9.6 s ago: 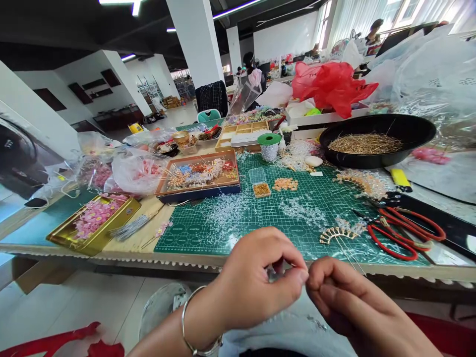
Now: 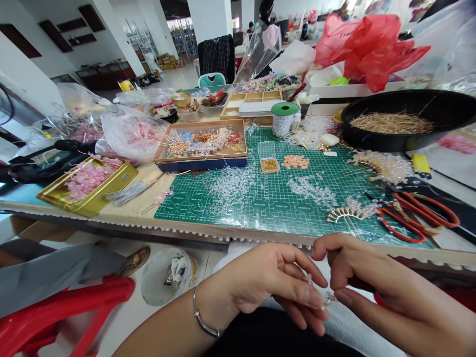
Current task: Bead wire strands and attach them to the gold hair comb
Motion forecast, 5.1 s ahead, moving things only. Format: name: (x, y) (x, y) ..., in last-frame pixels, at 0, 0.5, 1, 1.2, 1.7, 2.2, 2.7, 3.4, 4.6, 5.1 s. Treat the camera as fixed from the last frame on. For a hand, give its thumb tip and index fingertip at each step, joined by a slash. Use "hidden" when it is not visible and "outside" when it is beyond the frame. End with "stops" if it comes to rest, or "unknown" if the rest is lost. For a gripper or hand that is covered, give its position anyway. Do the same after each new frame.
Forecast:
beaded wire strand: (321, 294) (325, 288) (312, 240) (305, 239) (300, 229) (304, 238) (320, 258) (292, 225) (308, 236) (302, 224)
left hand: (330, 306)/(323, 287) (327, 293)/(315, 275) (325, 248)/(304, 233) (322, 244)/(300, 232) (307, 232)/(292, 224) (310, 241)/(293, 232) (324, 256)/(313, 248) (305, 226)/(291, 220) (310, 233)/(299, 212) (305, 224)/(307, 205)
right hand: (339, 292)/(340, 301) (342, 275)/(335, 277) (302, 260)/(307, 253) (303, 255)/(308, 252) (304, 272)/(293, 271) (352, 251)/(331, 225) (324, 251)/(334, 272) (294, 278)/(305, 293) (335, 252)/(318, 230) (308, 249)/(304, 260)

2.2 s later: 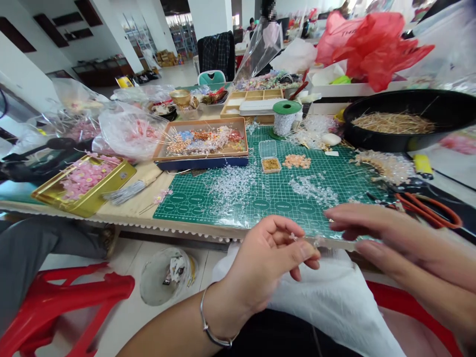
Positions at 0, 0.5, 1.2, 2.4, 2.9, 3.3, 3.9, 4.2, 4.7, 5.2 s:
beaded wire strand: (311, 242) (328, 262) (297, 228) (314, 240) (308, 227) (311, 228) (319, 249) (325, 244) (334, 245) (326, 244)
left hand: (318, 246)/(299, 235) (333, 262)/(319, 252) (312, 230)/(297, 222) (318, 237)/(304, 214) (312, 227)/(313, 207) (313, 229)/(316, 210) (322, 239)/(343, 226) (324, 242)/(330, 220) (338, 256)/(326, 264) (322, 261)/(318, 271)
right hand: (361, 256)/(338, 229) (331, 255)/(341, 277) (299, 283)/(311, 298) (342, 257)/(324, 234) (314, 253)/(310, 264) (314, 248)/(316, 277) (323, 259)/(313, 263) (332, 246)/(332, 270) (339, 253)/(329, 260) (327, 244)/(330, 256)

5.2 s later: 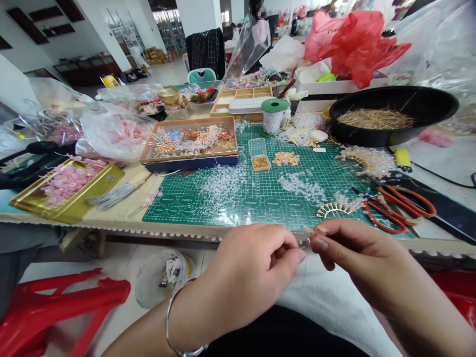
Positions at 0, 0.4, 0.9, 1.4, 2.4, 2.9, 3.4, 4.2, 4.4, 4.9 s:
beaded wire strand: (306, 238) (303, 237) (301, 237) (304, 232) (312, 238) (315, 262) (320, 253) (315, 272) (309, 251) (304, 237)
left hand: (302, 255)/(298, 265) (323, 273)/(316, 280) (316, 253)/(298, 246) (302, 239)/(296, 242) (302, 248)/(298, 249) (300, 249)/(306, 256) (319, 264)/(315, 263) (322, 278)/(307, 285) (314, 249)/(304, 265) (308, 230)/(297, 245)
right hand: (307, 238)/(311, 250) (314, 233)/(310, 235) (311, 233)/(308, 236) (294, 249)/(294, 251) (305, 241)/(308, 253) (312, 253)/(316, 268) (314, 258)/(315, 270) (323, 264)/(330, 285) (320, 262)/(320, 274) (320, 259)/(305, 248)

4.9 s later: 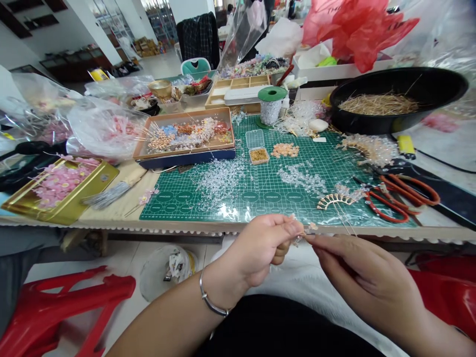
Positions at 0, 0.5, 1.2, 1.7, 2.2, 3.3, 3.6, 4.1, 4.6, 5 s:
beaded wire strand: (305, 231) (309, 246) (311, 249) (308, 258) (310, 242) (311, 266) (303, 226) (300, 232) (282, 252) (212, 198)
left hand: (309, 224)/(298, 239) (317, 243)/(302, 255) (314, 251)/(305, 261) (292, 266)/(299, 265) (309, 244)/(291, 247) (315, 266)/(301, 253) (325, 256)/(309, 245) (308, 238)/(301, 243) (291, 260)/(286, 267) (208, 204)/(210, 213)
right hand: (322, 252)/(306, 243) (334, 239)/(326, 242) (311, 253)/(322, 275) (313, 260)/(314, 269) (316, 245)/(318, 258) (315, 269)/(319, 278) (311, 235)/(313, 237) (300, 244)/(295, 236) (285, 253)/(290, 264) (240, 189)/(240, 195)

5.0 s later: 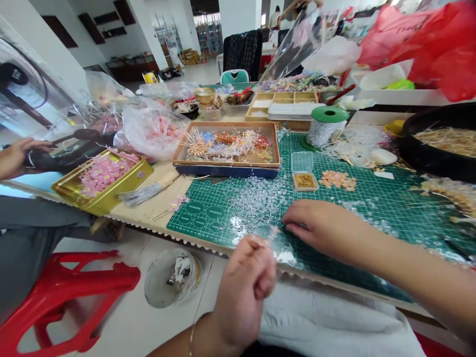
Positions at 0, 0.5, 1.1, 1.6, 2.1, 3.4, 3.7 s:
beaded wire strand: (269, 238) (282, 236) (259, 161) (301, 121) (432, 189) (423, 291) (296, 260)
left hand: (267, 248)/(263, 256) (271, 235)/(274, 242) (273, 164)/(269, 169) (324, 141)/(307, 149) unknown
right hand: (289, 223)/(287, 229) (284, 219)/(287, 227) (299, 193)/(303, 204) (346, 146)/(328, 165) unknown

